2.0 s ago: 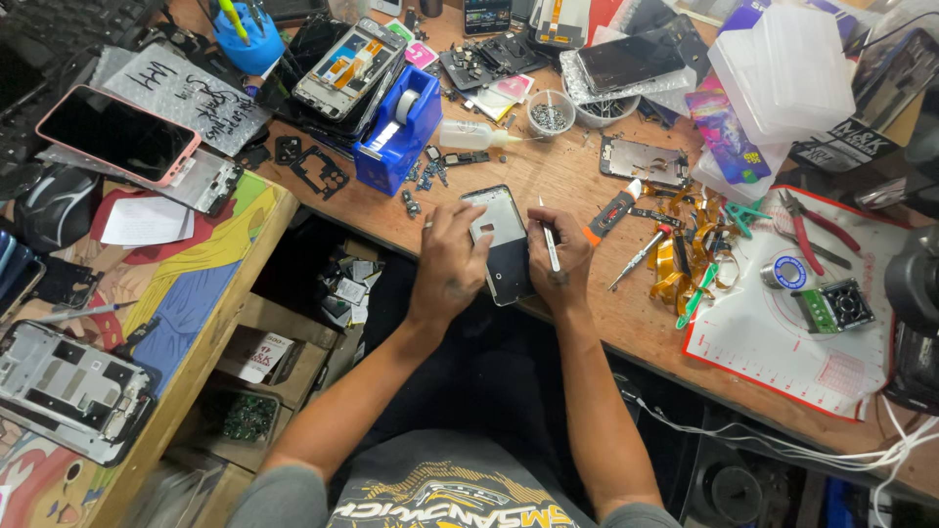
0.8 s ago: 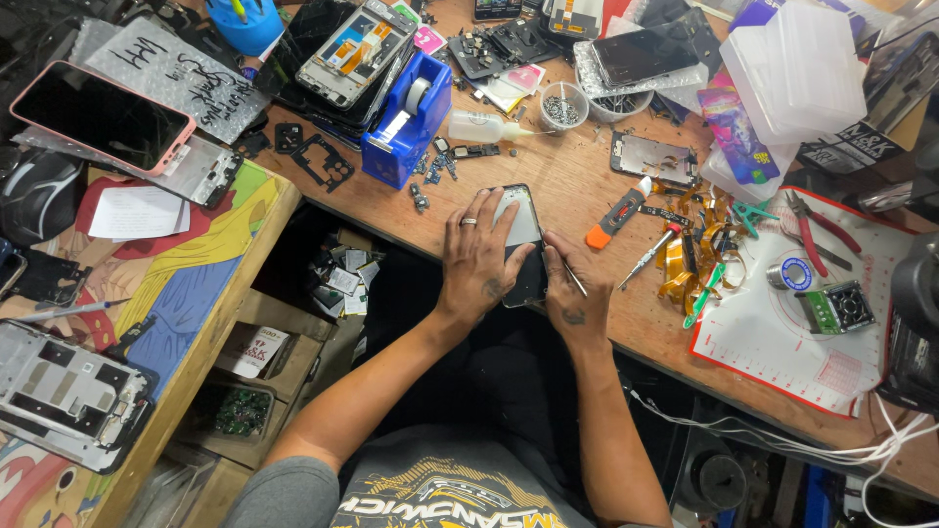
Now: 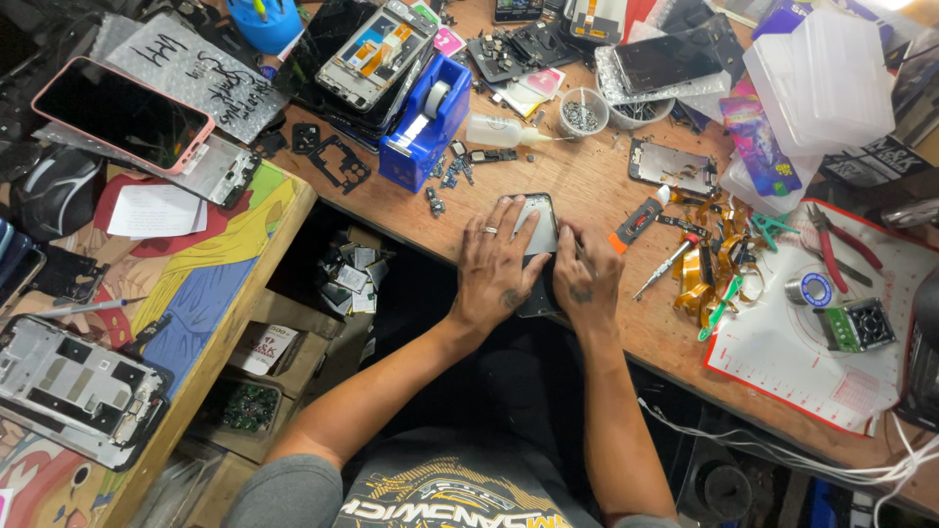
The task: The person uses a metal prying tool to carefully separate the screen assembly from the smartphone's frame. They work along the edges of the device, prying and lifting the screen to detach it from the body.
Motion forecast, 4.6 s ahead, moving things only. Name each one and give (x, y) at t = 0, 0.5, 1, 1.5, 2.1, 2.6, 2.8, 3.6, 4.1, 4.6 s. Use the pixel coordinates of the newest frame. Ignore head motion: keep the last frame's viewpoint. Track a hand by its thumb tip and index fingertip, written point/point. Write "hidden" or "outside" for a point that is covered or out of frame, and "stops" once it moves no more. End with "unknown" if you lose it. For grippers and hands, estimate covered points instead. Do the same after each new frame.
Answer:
thin metal prying tool: (577, 248) (581, 255) (586, 251) (586, 246) (594, 239) (595, 234) (601, 238) (600, 239) (588, 246) (576, 251)
left hand: (547, 256)/(533, 210) (547, 259)/(536, 213) (547, 256)/(534, 210) (545, 255)/(534, 209) (547, 256)/(535, 210) (549, 257)/(537, 210) (548, 240)/(539, 207) (550, 192)/(550, 194) (553, 188)/(548, 187) (534, 210)/(543, 187)
right hand: (567, 230)/(563, 223) (564, 230)/(561, 218) (565, 224)/(563, 211) (563, 223)/(562, 209) (567, 221)/(563, 205) (574, 219)/(569, 205) (583, 216)/(578, 204) (582, 218)/(576, 205) (570, 227)/(572, 214) (564, 229)/(563, 215)

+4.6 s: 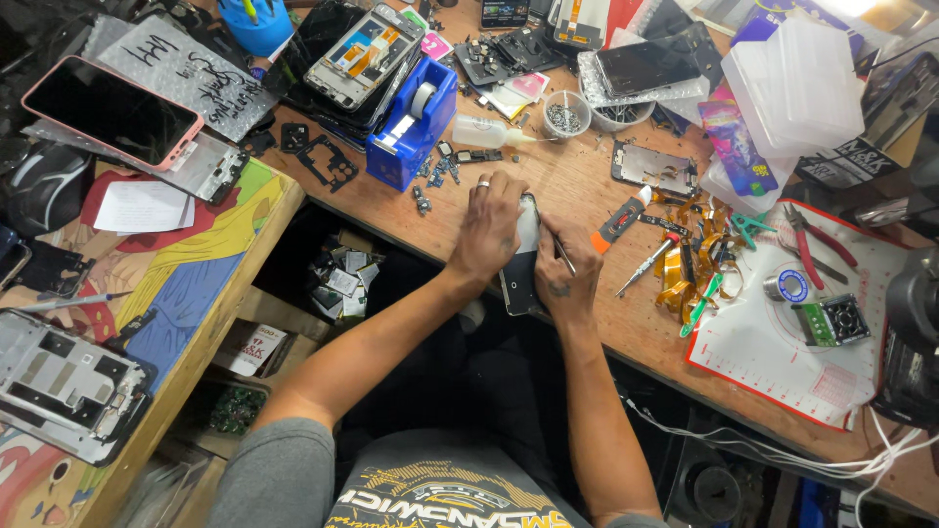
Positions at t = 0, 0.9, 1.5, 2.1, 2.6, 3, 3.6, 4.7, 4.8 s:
thin metal prying tool: (559, 248) (587, 231) (589, 235) (578, 240) (573, 242) (568, 244) (552, 248) (575, 233) (580, 228)
left hand: (517, 208)/(526, 185) (523, 209)/(529, 192) (541, 195)/(537, 197) (531, 190)/(530, 189) (516, 185)/(527, 184) (509, 171)/(518, 167) (527, 214)/(517, 190) stops
right hand: (546, 226)/(545, 212) (567, 212)/(564, 200) (568, 217)/(565, 205) (557, 220)/(557, 208) (554, 223)/(554, 210) (550, 224)/(552, 210) (541, 230)/(542, 209) (557, 217)/(547, 204) (561, 212)/(548, 200)

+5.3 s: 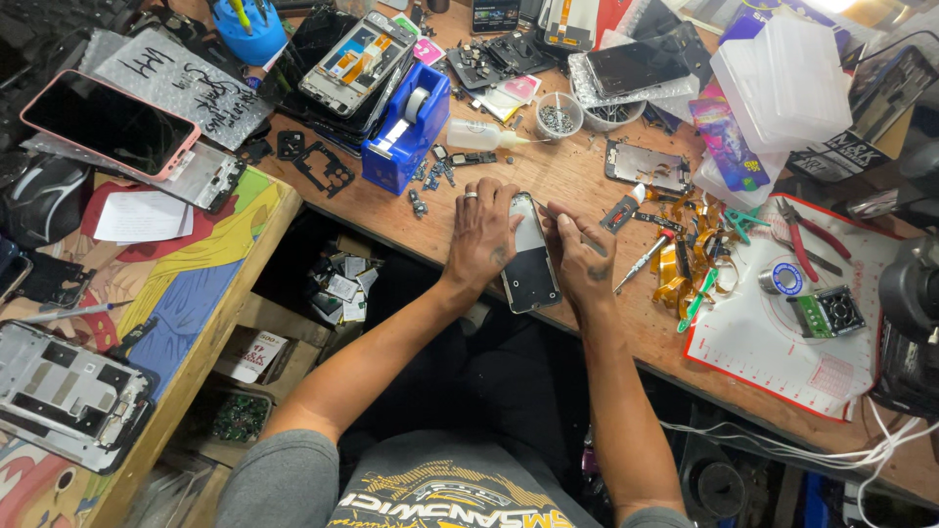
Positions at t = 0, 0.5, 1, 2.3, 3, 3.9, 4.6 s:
thin metal prying tool: (578, 232) (560, 244) (553, 244) (583, 230) (569, 243) (562, 241) (560, 242)
left hand: (521, 216)/(513, 190) (521, 218)/(513, 192) (521, 219)/(514, 197) (538, 200)/(535, 196) (527, 188)/(526, 190) stops
right hand: (561, 216)/(550, 203) (547, 226)/(540, 209) (543, 223)/(538, 207) (565, 213)/(553, 203) (555, 221)/(548, 210) (547, 223)/(543, 204) (548, 225)/(543, 213)

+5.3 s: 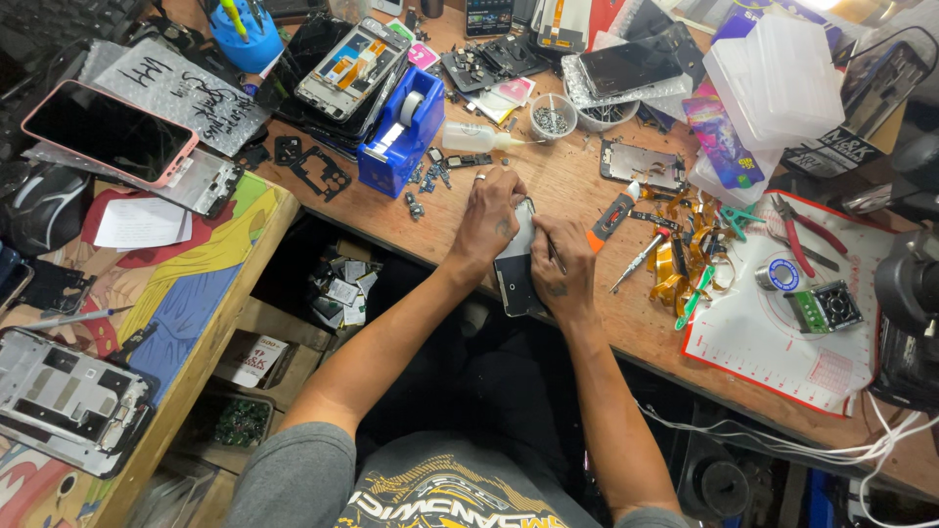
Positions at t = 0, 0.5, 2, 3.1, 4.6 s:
thin metal prying tool: (552, 248) (560, 246) (556, 244) (564, 245) (582, 230)
right hand: (541, 230)/(535, 217) (544, 227)/(540, 215) (539, 226)/(538, 210) (546, 227)/(544, 215) (561, 214)/(555, 202)

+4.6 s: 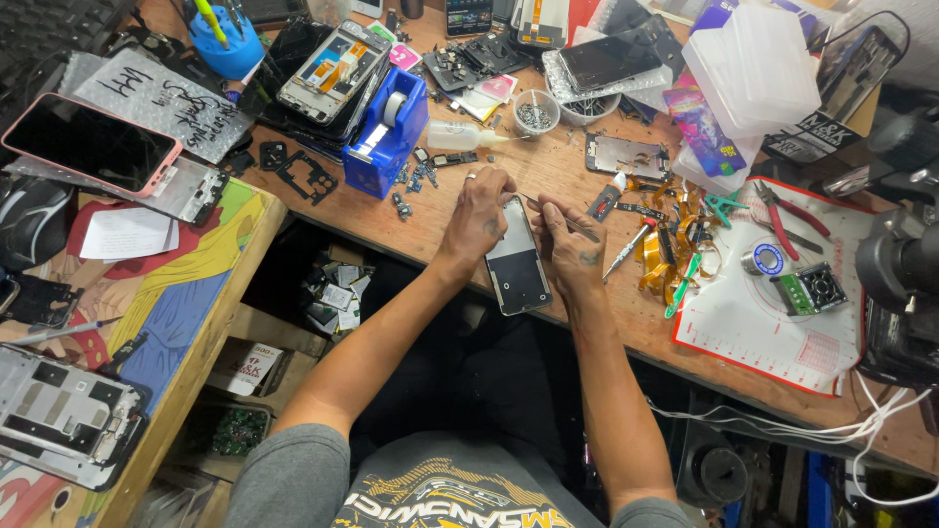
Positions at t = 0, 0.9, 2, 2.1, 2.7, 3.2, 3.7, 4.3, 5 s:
thin metal prying tool: (569, 223) (558, 238) (551, 243) (546, 245) (557, 231) (570, 221) (577, 230) (565, 243) (569, 233)
left hand: (507, 194)/(508, 190) (508, 196)/(516, 192) (510, 184)/(512, 179) (510, 178)/(507, 175) (498, 199)/(504, 190) (499, 200)/(505, 191) (517, 193)/(512, 193) (504, 241)/(502, 236) (480, 234)/(477, 234)
right hand: (548, 208)/(541, 197) (540, 218)/(538, 208) (536, 225)/(533, 211) (531, 228)/(529, 212) (535, 214)/(531, 202) (545, 209)/(537, 200) (567, 218)/(556, 211) (557, 238)/(541, 233) (553, 219)/(545, 208)

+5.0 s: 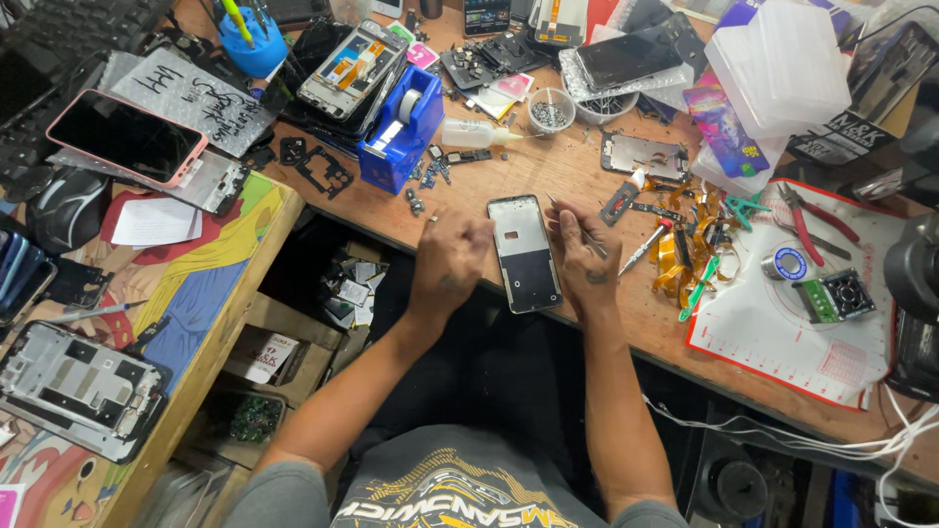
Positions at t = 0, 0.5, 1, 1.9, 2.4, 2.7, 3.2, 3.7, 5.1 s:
silver and black phone frame: (524, 254) (513, 270) stops
thin metal prying tool: (581, 230) (570, 247) (565, 257) (550, 273) (576, 233) (569, 255) (556, 260) (574, 248) (575, 247)
left hand: (489, 227)/(487, 227) (520, 239)/(517, 196) (525, 238)/(514, 210) stops
right hand: (564, 215)/(557, 204) (552, 233)/(548, 223) (546, 236)/(545, 226) (539, 250)/(539, 235) (553, 226)/(547, 217) (548, 240)/(545, 231) (539, 239)/(540, 227) (549, 235)/(547, 226) (551, 234)/(546, 224)

